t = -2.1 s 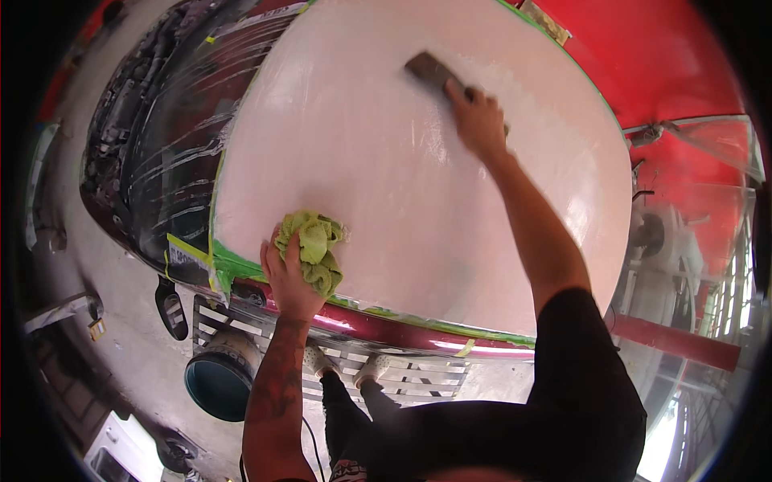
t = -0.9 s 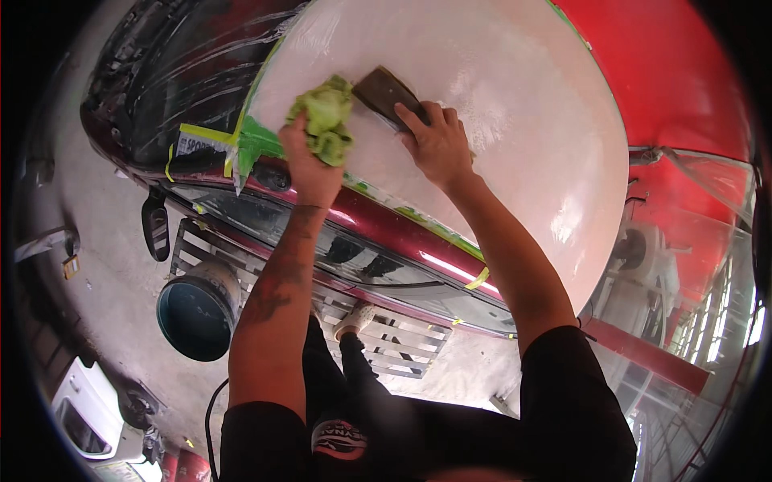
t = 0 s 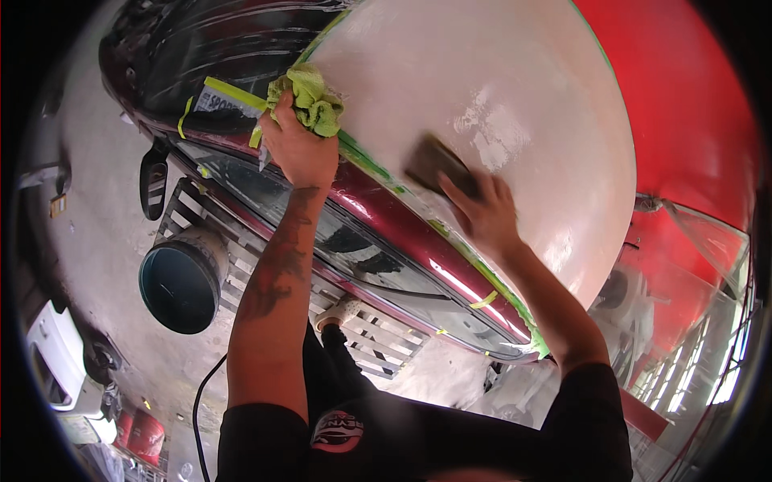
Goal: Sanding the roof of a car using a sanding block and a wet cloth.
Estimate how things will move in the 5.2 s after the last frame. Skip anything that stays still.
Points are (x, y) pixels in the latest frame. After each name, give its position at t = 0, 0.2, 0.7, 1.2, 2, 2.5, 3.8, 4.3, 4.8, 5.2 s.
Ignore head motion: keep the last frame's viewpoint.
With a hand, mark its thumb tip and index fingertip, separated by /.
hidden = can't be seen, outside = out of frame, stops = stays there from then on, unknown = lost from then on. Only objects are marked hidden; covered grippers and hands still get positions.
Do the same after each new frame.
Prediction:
dark sanding block with sandpaper: (458, 181) (408, 117) (423, 59) (445, 36) (406, 140) (436, 171) (474, 50) (466, 49) (462, 64) (452, 177)
green cloth: (306, 101) (309, 96) (308, 97) (313, 100) (299, 116) (304, 115) (312, 106) (309, 107) (306, 107) (301, 111)
left hand: (329, 113)/(289, 88) (325, 113)/(286, 88) (329, 112)/(291, 87) (336, 118)/(297, 91) (324, 129)/(285, 103) stops
right hand: (450, 202)/(437, 176) (403, 143)/(384, 114) (407, 79)/(400, 50) (426, 48)/(420, 24) (405, 148)/(390, 118) (432, 187)/(428, 152) (455, 69)/(459, 44) (448, 67)/(452, 42) (446, 84)/(451, 57) (453, 190)/(451, 158)

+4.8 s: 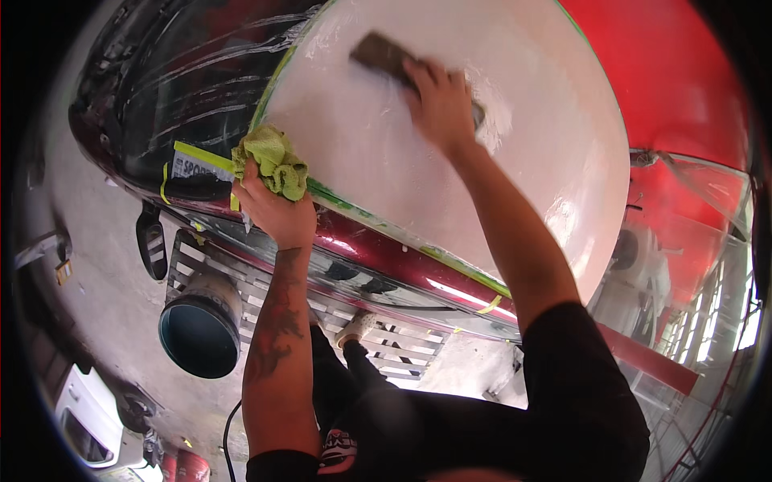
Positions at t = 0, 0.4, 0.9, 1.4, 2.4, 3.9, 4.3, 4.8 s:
dark sanding block with sandpaper: (417, 78) (429, 198) (447, 209) (438, 204) (363, 119) (459, 53) (520, 109) (527, 190)
green cloth: (270, 163) (267, 168) (270, 170) (269, 168) (271, 173) (258, 176) (253, 175) (238, 168)
left hand: (295, 177)/(252, 156) (293, 177)/(249, 159) (296, 178)/(251, 160) (292, 182)/(249, 164) (296, 182)/(250, 165) (284, 192)/(245, 170) (276, 190)/(236, 168) (261, 178)/(220, 164)
right hand: (405, 102)/(405, 73) (433, 209)/(424, 180) (456, 214)/(444, 188) (444, 213)/(431, 187) (367, 134)/(339, 104) (455, 73)/(459, 50) (519, 125)/(521, 105) (521, 206)/(531, 187)

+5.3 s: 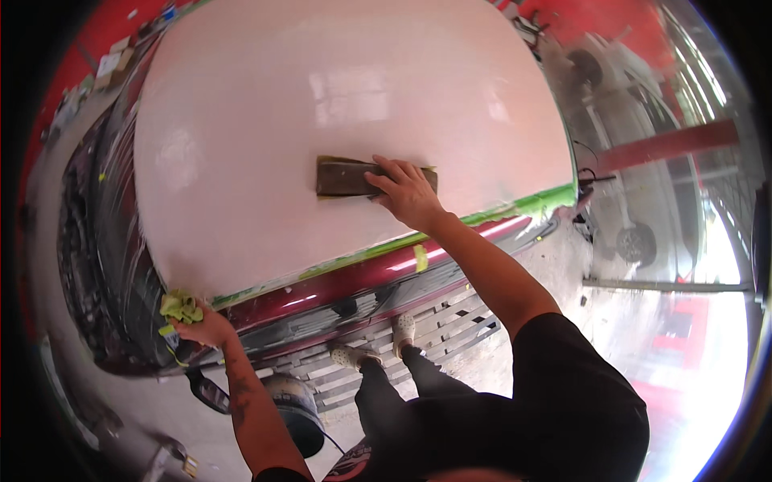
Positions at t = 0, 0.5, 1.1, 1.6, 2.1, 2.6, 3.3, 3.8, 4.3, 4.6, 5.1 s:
dark sanding block with sandpaper: (375, 178) (485, 151) (473, 162) (500, 94) (502, 75) (486, 58) (463, 156) (438, 60) (436, 63) (470, 139) (465, 96)
green cloth: (181, 307) (232, 247) (456, 92) (415, 153) (397, 184) (398, 189) (395, 192) (407, 183) (411, 184) (403, 193) (398, 196)
left hand: (193, 297)/(169, 314) (248, 258)/(212, 229) (459, 105)/(457, 83) (424, 161)/(406, 132) (410, 201)/(390, 176) (414, 212)/(391, 182) (418, 211)/(390, 180) (426, 201)/(404, 170) (434, 202)/(413, 170) (424, 212)/(401, 180) (422, 215)/(397, 185)
right hand: (378, 199)/(369, 175) (491, 172)/(488, 149) (480, 181)/(474, 160) (496, 112)/(497, 95) (496, 95)/(499, 78) (480, 79)/(481, 61) (472, 172)/(463, 151) (433, 74)/(430, 58) (441, 78)/(432, 60) (473, 152)/(469, 124) (470, 113)/(467, 89)

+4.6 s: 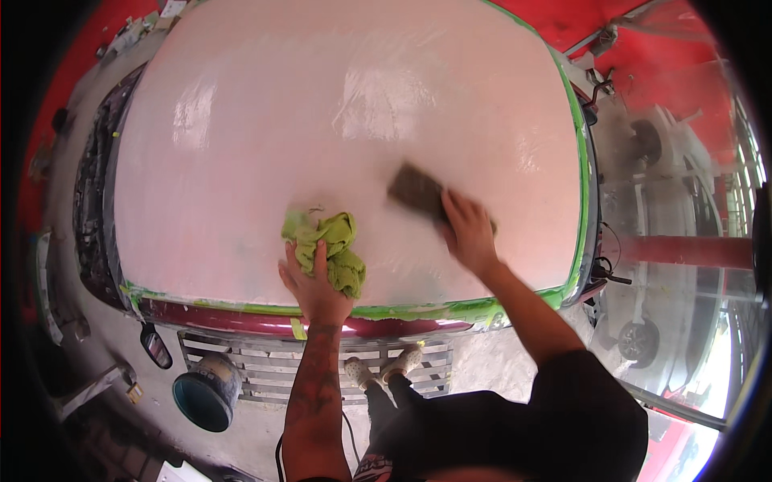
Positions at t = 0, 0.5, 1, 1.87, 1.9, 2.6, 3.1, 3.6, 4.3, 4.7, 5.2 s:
dark sanding block with sandpaper: (440, 205) (459, 146) (482, 121) (514, 130) (515, 130) (519, 135) (525, 131) (501, 145) (488, 87) (480, 93) (434, 171)
right hand: (441, 221)/(443, 187) (460, 170)/(465, 139) (477, 146)/(486, 121) (522, 159)/(530, 139) (522, 159)/(531, 140) (512, 149)/(523, 125) (519, 154)/(526, 132) (500, 170)/(501, 144) (488, 108)/(484, 84) (483, 113)/(477, 88) (448, 195)/(435, 168)

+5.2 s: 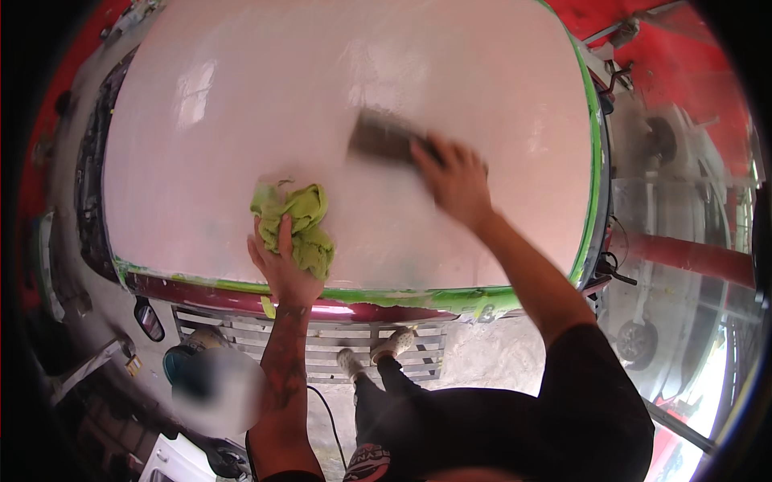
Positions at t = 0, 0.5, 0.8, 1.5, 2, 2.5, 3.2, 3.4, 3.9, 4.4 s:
dark sanding block with sandpaper: (414, 147) (405, 146) (367, 104) (423, 209) (459, 206) (463, 201) (472, 173) (425, 170) (394, 131) (426, 115)
green cloth: (293, 225) (297, 225) (297, 222) (282, 217) (294, 214) (253, 220) outside outside (210, 405) (224, 363)
left hand: (325, 250)/(285, 214) (330, 249)/(294, 211) (322, 247)/(286, 210) (311, 243)/(272, 207) (312, 239)/(277, 206) (268, 241)/(242, 213) outside outside (209, 410)/(201, 409) (231, 358)/(224, 363)
right hand: (430, 173)/(414, 144) (425, 163)/(401, 139) (381, 133)/(361, 106) (446, 238)/(452, 209) (454, 238)/(473, 213) (458, 232)/(474, 211) (465, 202)/(480, 177) (432, 198)/(442, 169) (397, 156)/(412, 127) (435, 137)/(448, 113)

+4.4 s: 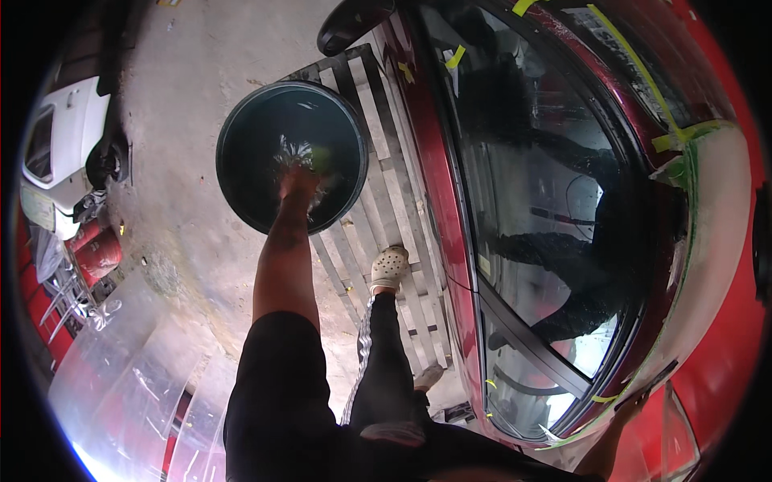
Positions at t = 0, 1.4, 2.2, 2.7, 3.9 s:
dark sanding block with sandpaper: (653, 382) (618, 405) (605, 411) (594, 415) (624, 406)
green cloth: (316, 163) (637, 434) (629, 382) (622, 377) (614, 380)
left hand: (338, 177)/(311, 158) (636, 436)/(646, 429) (616, 386)/(638, 380) (605, 383)/(633, 376) (594, 389)/(623, 380)
right hand: (645, 394)/(651, 391) (606, 404)/(617, 404) (592, 414)/(603, 415) (582, 419)/(597, 420) (610, 415)/(622, 412)

